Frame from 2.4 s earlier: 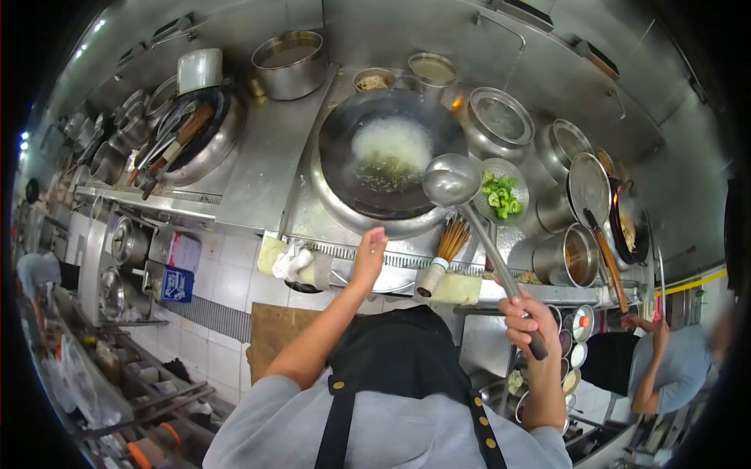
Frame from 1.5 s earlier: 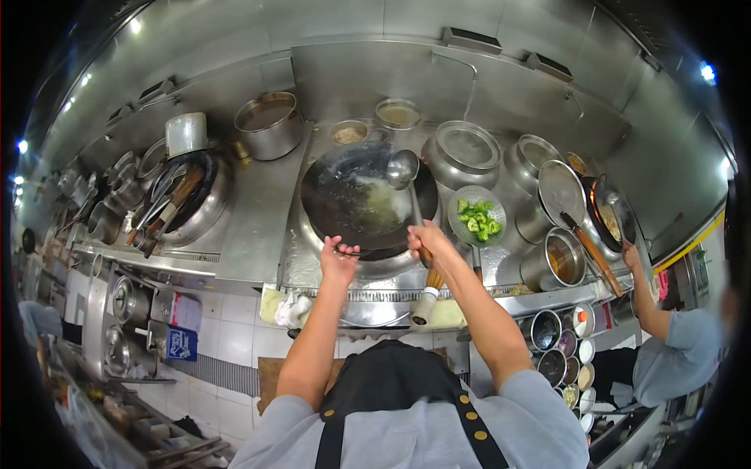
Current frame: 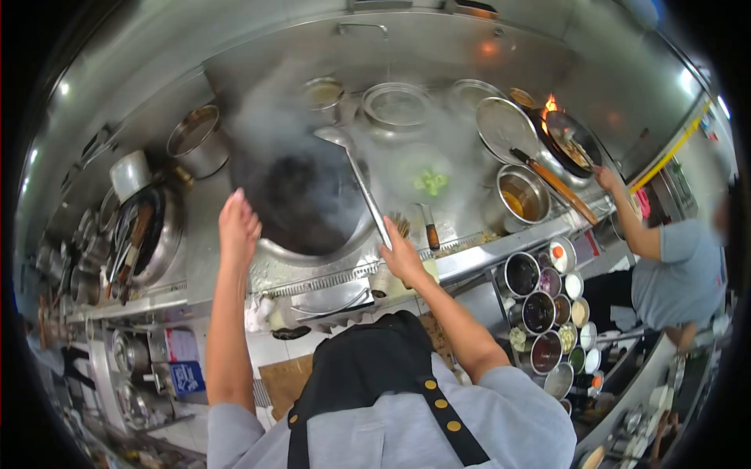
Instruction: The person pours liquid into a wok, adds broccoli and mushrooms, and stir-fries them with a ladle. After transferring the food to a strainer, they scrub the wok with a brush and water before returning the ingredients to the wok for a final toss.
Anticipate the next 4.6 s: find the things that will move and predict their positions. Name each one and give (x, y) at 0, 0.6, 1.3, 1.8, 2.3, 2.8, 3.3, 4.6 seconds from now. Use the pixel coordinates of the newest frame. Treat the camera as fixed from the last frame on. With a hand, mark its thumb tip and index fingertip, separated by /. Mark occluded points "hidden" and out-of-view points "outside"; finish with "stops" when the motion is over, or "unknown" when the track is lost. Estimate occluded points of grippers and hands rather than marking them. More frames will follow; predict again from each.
long steel ladle with wooden grip: (361, 185) (447, 249) (518, 390) (549, 435) (549, 424) (557, 437) (551, 425) (333, 232)
left hand: (238, 188)/(242, 206) (278, 232)/(287, 238) (340, 314)/(338, 302) (350, 390)/(351, 386) (347, 381)/(351, 377) (337, 378)/(340, 374) (368, 366)/(366, 364) (306, 242)/(300, 244)
right hand: (386, 245)/(392, 214) (434, 305)/(442, 294) (483, 434)/(493, 425) (533, 444)/(533, 443) (537, 429)/(537, 430) (552, 445)/(548, 444) (536, 452)/(538, 439) (334, 259)/(339, 265)

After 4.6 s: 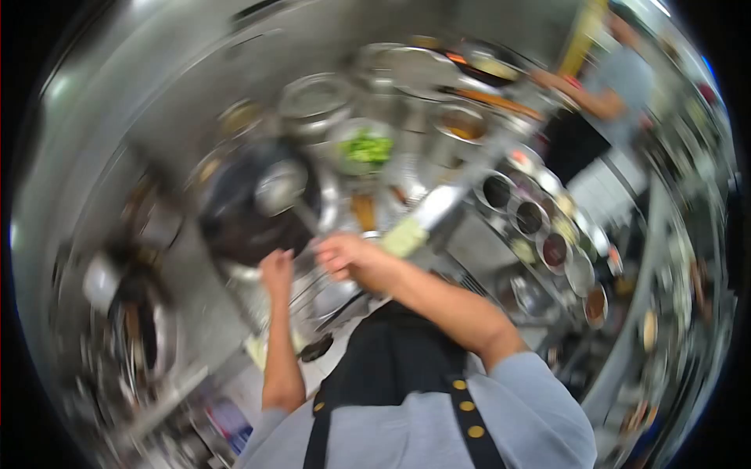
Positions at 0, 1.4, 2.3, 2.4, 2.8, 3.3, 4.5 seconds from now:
long steel ladle with wooden grip: (309, 220) (562, 212) (571, 162) (549, 130) (379, 89) (350, 90) (596, 180)
left hand: (288, 252)/(283, 257) (455, 218)/(454, 215) (460, 221)/(459, 218) (453, 226)/(451, 224) (415, 233)/(411, 241) (401, 242)/(398, 241) (513, 169)/(512, 167)
right hand: (321, 244)/(328, 248) (556, 254)/(553, 243) (565, 197)/(564, 186) (551, 174)/(547, 160) (387, 103)/(387, 103) (351, 98)/(356, 102) (611, 201)/(600, 196)

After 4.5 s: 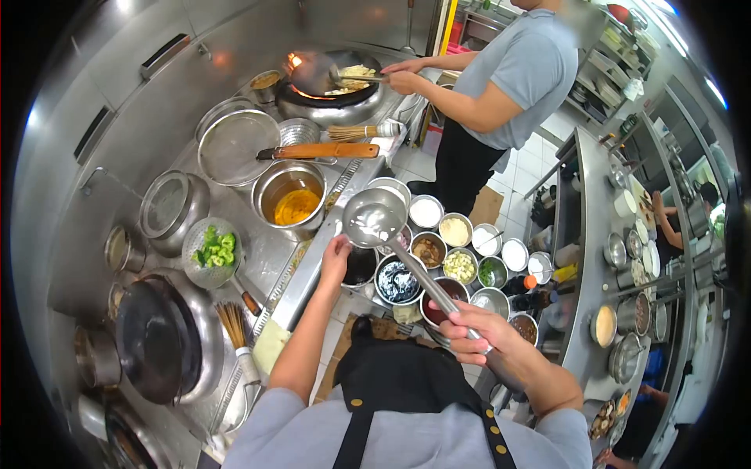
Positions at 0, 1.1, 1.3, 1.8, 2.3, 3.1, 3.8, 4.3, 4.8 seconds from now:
long steel ladle with wooden grip: (425, 281) (404, 231) (400, 236) (396, 240) (411, 236) (428, 241) (193, 386) (145, 397) (141, 380)
left hand: (349, 241)/(349, 235) (367, 198)/(364, 201) (368, 207)/(370, 213) (372, 207)/(373, 213) (369, 203)/(369, 208) (311, 325)/(311, 318) (172, 346)/(170, 335) (140, 361)/(141, 358) (141, 354)/(142, 348)
right hand: (456, 312)/(436, 304) (399, 270)/(410, 254) (396, 276)/(409, 255) (395, 280)/(407, 261) (417, 266)/(419, 252) (441, 270)/(431, 259) (234, 415)/(220, 404) (160, 407)/(157, 406) (153, 385)/(151, 386)

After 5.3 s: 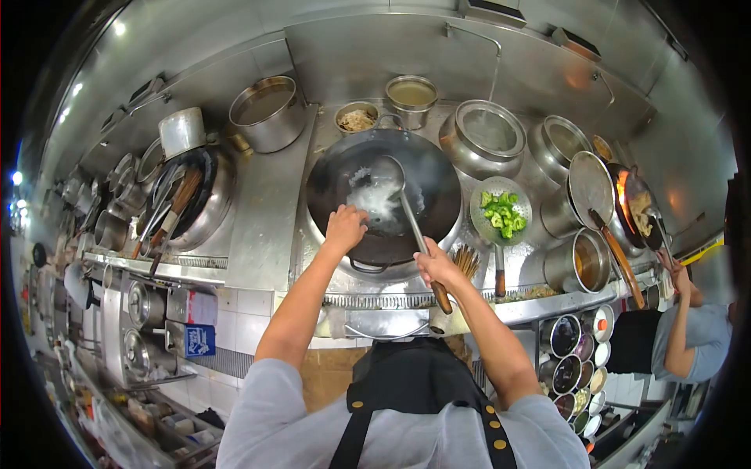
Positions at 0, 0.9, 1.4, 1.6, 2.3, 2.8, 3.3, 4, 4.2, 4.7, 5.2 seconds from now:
long steel ladle with wooden grip: (414, 229) (500, 184) (524, 172) (546, 210) (474, 224) (417, 247) (406, 242) (398, 252) stops
left hand: (364, 225)/(365, 217) (336, 224)/(335, 214) (485, 241)/(490, 230) (498, 222)/(496, 213) (449, 282)/(449, 268) (301, 370)/(296, 362) (371, 349)/(365, 341) (351, 360)/(347, 357) (359, 375)/(361, 369) (388, 374)/(388, 368) (435, 392)/(436, 385)
right hand: (416, 254)/(419, 237) (493, 207)/(493, 198) (532, 184)/(532, 188) (565, 227)/(561, 228) (496, 264)/(493, 242) (431, 279)/(428, 270) (417, 281)/(416, 263) (439, 285)/(444, 266) (491, 325)/(495, 311) (594, 390)/(593, 390) (595, 382)/(596, 383)

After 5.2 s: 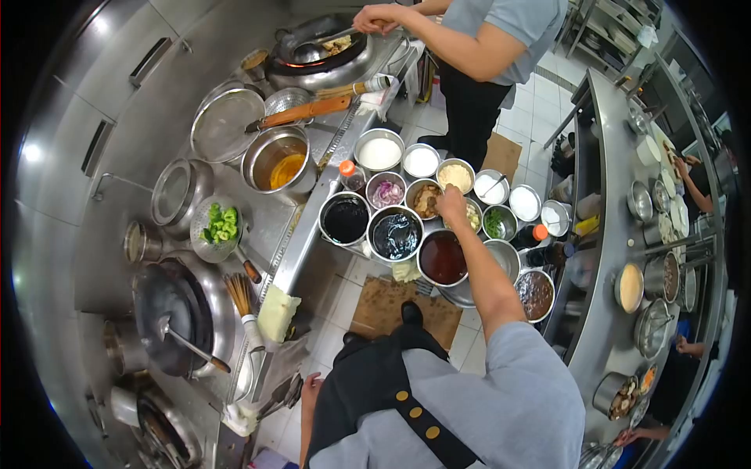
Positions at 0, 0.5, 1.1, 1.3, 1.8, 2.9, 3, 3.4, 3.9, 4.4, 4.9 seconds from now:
small steel bowl of brown mushrooms: (425, 199) (381, 207) (214, 282) (196, 276) (180, 259) (167, 234) (167, 233) (165, 233) (143, 280) (144, 302) (251, 260)
small metal spoon: hidden hidden hidden hidden (167, 258) (163, 228) (165, 229) (164, 226) (148, 283) (134, 305) (255, 268)
left hand: (321, 377)/(319, 371) (316, 305)/(308, 288) (211, 297)/(214, 307) (193, 293)/(196, 303) (173, 275)/(174, 281) (160, 247)/(160, 254) (160, 246)/(160, 253) (158, 246)/(158, 253) (138, 294)/(141, 301) (139, 316)/(141, 322) (234, 266)/(234, 271)
right hand: (444, 191)/(448, 188) (398, 187)/(405, 183) (218, 284)/(221, 274) (205, 286)/(202, 281) (175, 252)/(171, 252) (174, 218)/(169, 220) (174, 220)/(168, 222) (173, 215)/(166, 218) (154, 274)/(150, 276) (134, 291)/(133, 288) (260, 244)/(272, 246)

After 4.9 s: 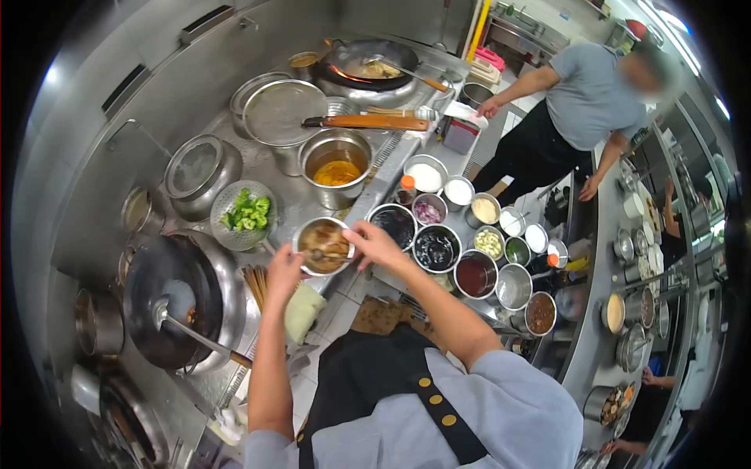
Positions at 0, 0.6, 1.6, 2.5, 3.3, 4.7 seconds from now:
long steel ladle with wooden grip: (199, 337) (199, 337) (199, 337) (199, 337) (200, 337) (313, 212)
perforated steel strainer with wooden handle: (243, 215) (243, 215) (243, 215) (160, 265) (210, 267) (210, 267)
green broccoli pieces: (246, 211) (246, 211) (246, 211) (177, 259) (174, 318) (174, 318)
small steel bowl of brown mushrooms: (324, 246) (471, 215) (452, 231) stops
crumpled white cloth: (227, 424) (227, 424) (227, 424) (227, 424) (230, 424) (255, 418)
left hand: (302, 250)/(300, 254) (380, 325)/(373, 314) (271, 416)/(270, 415) (298, 432)/(297, 431) (232, 437)/(215, 438) (236, 422)/(239, 408)
right hand: (345, 230)/(350, 236) (483, 219)/(485, 219) (281, 289)/(278, 274) (227, 305)/(222, 282) (224, 360)/(228, 357) (325, 253)/(322, 249)

